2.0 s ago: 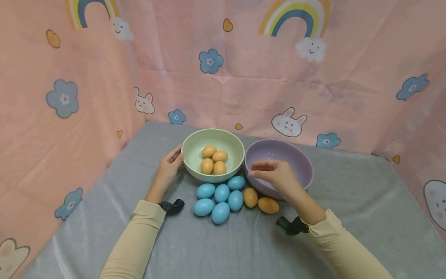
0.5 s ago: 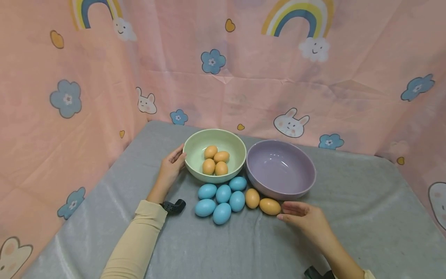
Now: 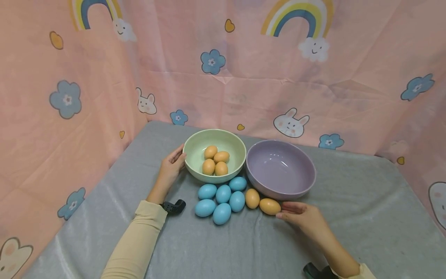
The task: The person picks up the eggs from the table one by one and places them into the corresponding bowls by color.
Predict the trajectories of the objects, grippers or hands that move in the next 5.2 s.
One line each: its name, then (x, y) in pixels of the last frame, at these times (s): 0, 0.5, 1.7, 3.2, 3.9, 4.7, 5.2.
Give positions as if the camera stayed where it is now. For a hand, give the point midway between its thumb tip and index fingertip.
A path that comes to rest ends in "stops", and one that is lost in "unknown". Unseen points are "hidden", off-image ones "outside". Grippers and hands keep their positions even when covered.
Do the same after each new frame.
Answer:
orange egg: (270, 206) (270, 207) (269, 209) (243, 177) (229, 150) (214, 145) (206, 152)
right hand: (284, 207) (282, 207) (278, 208) (252, 176) (239, 149) (223, 144) (214, 152)

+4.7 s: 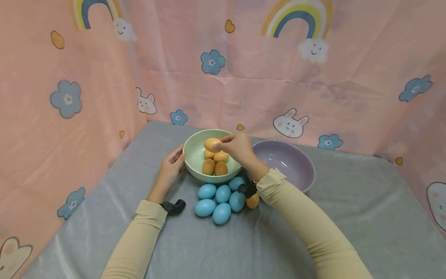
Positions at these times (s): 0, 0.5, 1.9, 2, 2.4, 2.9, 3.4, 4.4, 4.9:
orange egg: (214, 145) (206, 152) (201, 161) (201, 161) (202, 161) (200, 165) (201, 166) stops
right hand: (223, 144) (214, 152) (207, 160) (208, 160) (208, 159) (207, 165) (208, 166) (228, 166) (245, 180)

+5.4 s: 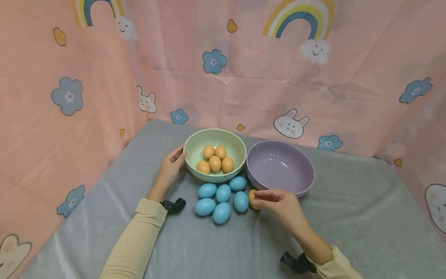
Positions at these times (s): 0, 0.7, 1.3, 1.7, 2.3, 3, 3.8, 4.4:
orange egg: (254, 199) (254, 199) (254, 199) (255, 199) (255, 199) (254, 199) (255, 199) (245, 188)
right hand: (259, 196) (272, 208) (267, 204) (266, 202) (265, 201) (262, 200) (263, 198) (254, 186)

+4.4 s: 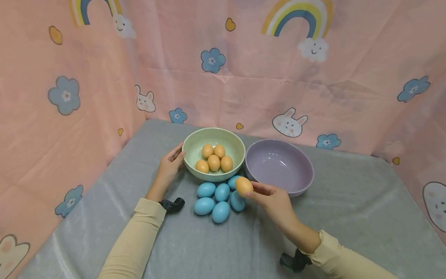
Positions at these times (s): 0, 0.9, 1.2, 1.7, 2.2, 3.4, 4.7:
orange egg: (244, 187) (220, 162) (214, 157) (204, 148) (198, 150) (199, 158) (200, 159)
right hand: (252, 185) (228, 161) (222, 155) (212, 148) (206, 150) (207, 155) (298, 155)

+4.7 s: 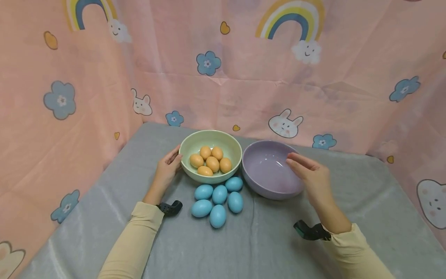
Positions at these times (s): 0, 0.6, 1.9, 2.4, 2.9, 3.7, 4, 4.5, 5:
blue egg: (201, 208) (201, 208) (201, 208) (201, 208) (202, 209) (204, 194) (220, 176) (253, 154) (276, 151)
left hand: (189, 149) (189, 149) (199, 184) (206, 203) (208, 207) (211, 194) (226, 176) (260, 155) (283, 151)
right hand: (293, 155) (318, 169) (313, 174) stops

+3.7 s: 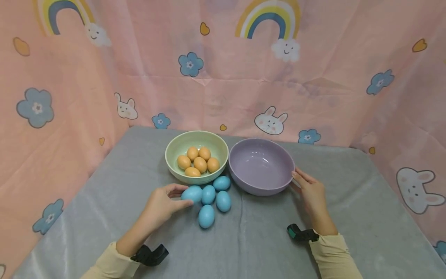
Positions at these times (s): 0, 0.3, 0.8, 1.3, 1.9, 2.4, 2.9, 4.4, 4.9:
blue egg: (192, 195) (206, 176) (238, 152) (260, 148) (271, 162) (272, 170) (270, 171) (263, 169) (263, 169)
left hand: (198, 194) (212, 176) (244, 153) (267, 148) (278, 162) (278, 170) (276, 173) (211, 171) (198, 181)

